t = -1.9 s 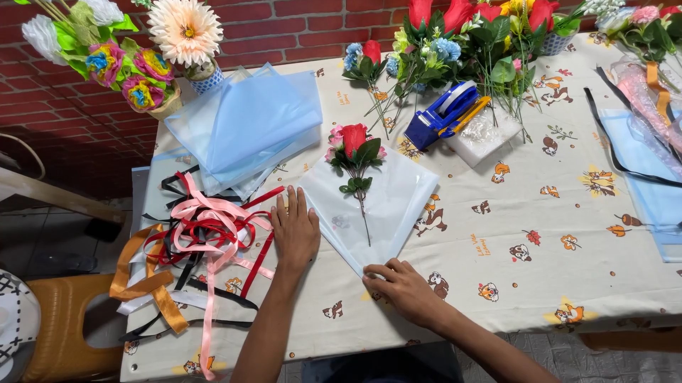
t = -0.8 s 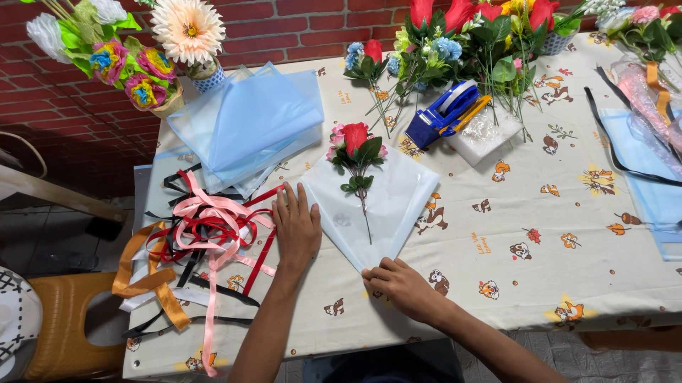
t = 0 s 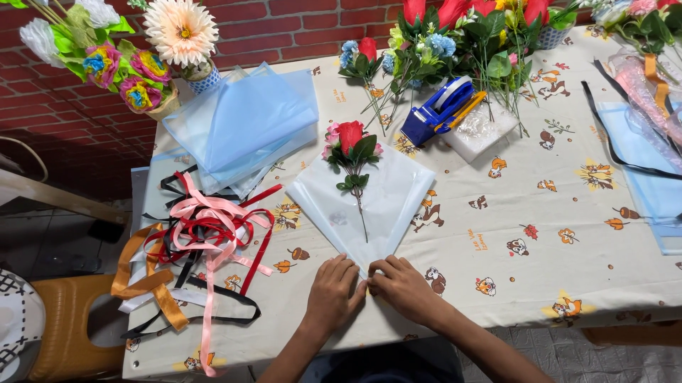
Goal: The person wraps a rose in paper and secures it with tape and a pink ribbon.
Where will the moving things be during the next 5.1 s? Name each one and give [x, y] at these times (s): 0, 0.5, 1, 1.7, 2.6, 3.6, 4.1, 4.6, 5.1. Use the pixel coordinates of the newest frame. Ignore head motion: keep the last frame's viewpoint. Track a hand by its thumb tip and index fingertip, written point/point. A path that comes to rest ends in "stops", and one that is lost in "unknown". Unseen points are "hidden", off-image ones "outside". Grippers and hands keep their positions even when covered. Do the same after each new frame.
right hand: [370, 285]/[375, 283] [379, 300]/[373, 286] [382, 299]/[381, 295] [417, 113]/[417, 121] [416, 126]/[412, 126] [422, 126]/[419, 135] [421, 127]/[419, 132] stops

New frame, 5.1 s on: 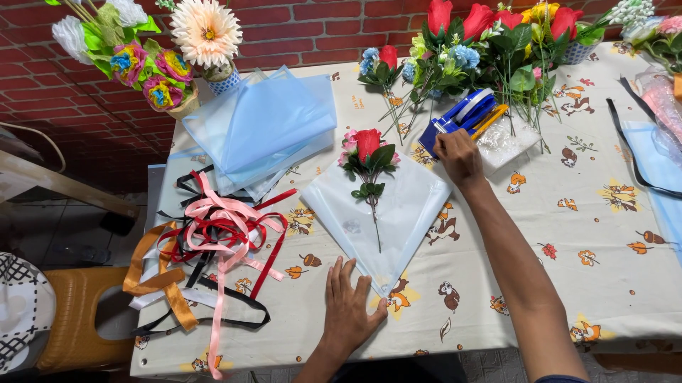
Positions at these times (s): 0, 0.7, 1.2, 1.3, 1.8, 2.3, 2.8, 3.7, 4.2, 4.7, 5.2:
piece of clear tape: hidden hidden hidden hidden hidden hidden hidden hidden hidden [439, 150] [433, 165]
right hand: [443, 138]/[441, 140] [443, 141]/[439, 145] [440, 139]/[440, 141] [441, 139]/[439, 143] [441, 142]/[438, 143] [439, 144]/[437, 142] [437, 145]/[436, 140] [435, 136]/[436, 140] [438, 138]/[439, 142] [439, 149]/[440, 150] [436, 171]/[433, 164]

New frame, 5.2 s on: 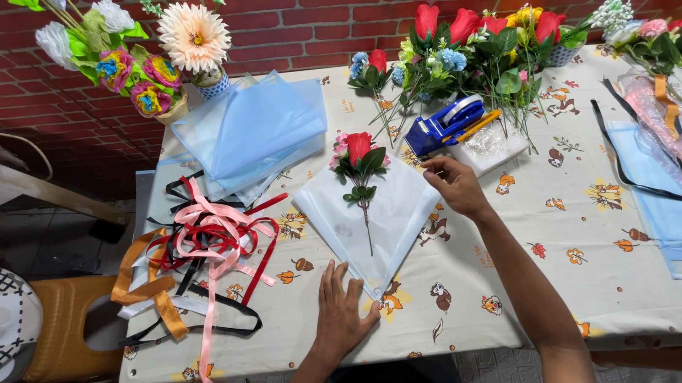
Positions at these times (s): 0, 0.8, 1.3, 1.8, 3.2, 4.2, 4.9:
piece of clear tape: [422, 168] [362, 265] [361, 263] [362, 265] [370, 266] [373, 272] [373, 270]
right hand: [425, 174]/[422, 167] [374, 270]/[364, 266] [368, 275]/[363, 263] [369, 275]/[366, 264] [376, 274]/[375, 260] [373, 276]/[381, 259] [370, 275]/[381, 261]

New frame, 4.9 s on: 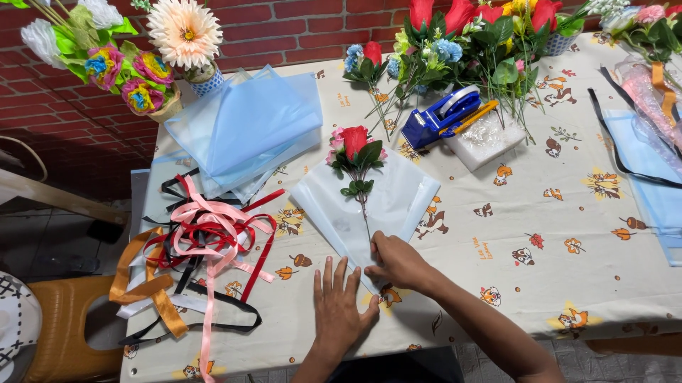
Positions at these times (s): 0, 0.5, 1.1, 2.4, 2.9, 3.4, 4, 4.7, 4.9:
piece of clear tape: hidden hidden hidden hidden hidden hidden [411, 133] [362, 161] [327, 192]
left hand: [376, 296]/[358, 269] [371, 292]/[352, 263] [326, 224]/[308, 198] [313, 215]/[305, 195] stops
right hand: [366, 271]/[376, 256] [379, 272]/[374, 267] [370, 289]/[369, 288] [425, 193]/[422, 188] [424, 118]/[422, 120] [424, 111]/[429, 124] [413, 129]/[414, 129] [368, 160]/[363, 157] [330, 194]/[326, 189]

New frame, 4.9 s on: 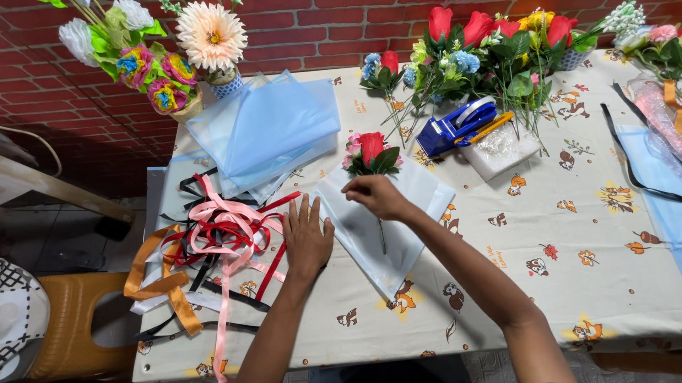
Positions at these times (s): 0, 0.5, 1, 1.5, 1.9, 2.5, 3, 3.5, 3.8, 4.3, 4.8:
piece of clear tape: [343, 194] [323, 196] [324, 195] [321, 195] [320, 195] [324, 195] [325, 191] [329, 186] hidden hidden hidden
left hand: [327, 221]/[319, 199] [327, 221]/[318, 199] [328, 222]/[318, 199] [327, 220]/[315, 197] [327, 220]/[321, 200] [326, 222]/[317, 201] [326, 223]/[317, 202] [327, 220]/[319, 199] [330, 219]/[321, 203] [394, 280]/[384, 273] [404, 306]/[391, 298]
right hand: [346, 195]/[342, 191] [325, 198]/[325, 197] [329, 199]/[326, 190] [327, 202]/[320, 183] [327, 199]/[322, 180] [323, 201]/[329, 181] [328, 195]/[331, 181] [336, 193]/[331, 183] [383, 184]/[385, 193] [451, 197]/[452, 196] [450, 198]/[452, 195]

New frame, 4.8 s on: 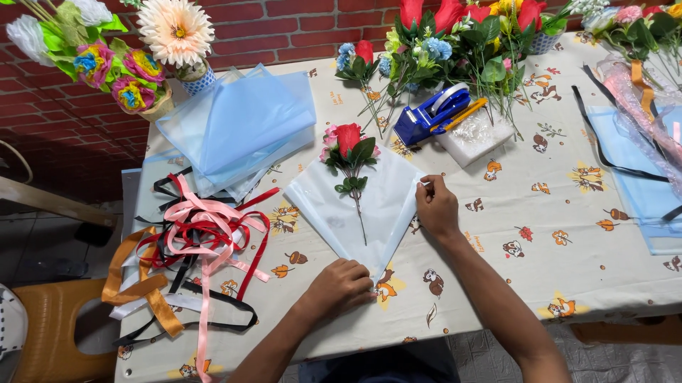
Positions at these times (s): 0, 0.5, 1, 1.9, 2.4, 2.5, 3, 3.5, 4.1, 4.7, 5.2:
translucent pale blue wrapping sheet: [359, 209] [360, 205] [362, 206] [361, 206] [362, 206] [362, 206] [362, 205] [361, 201] [359, 203] [337, 210] [332, 209]
left hand: [377, 295]/[364, 288] [371, 274]/[364, 276] [369, 282]/[361, 278] [370, 283]/[365, 279] [369, 283]/[364, 282] [369, 283]/[362, 282] [372, 286]/[369, 281] [375, 299]/[370, 277] [369, 293]/[367, 277] [376, 281]/[361, 290] [366, 281]/[361, 289]
right hand: [421, 186]/[423, 183] [376, 284]/[378, 273] [375, 279]/[383, 279] [373, 282]/[383, 282] [374, 280]/[380, 279] [374, 280]/[380, 278] [375, 280]/[381, 276] [395, 243]/[398, 235] [408, 231]/[414, 211] [365, 214]/[363, 202] [355, 158]/[344, 136]

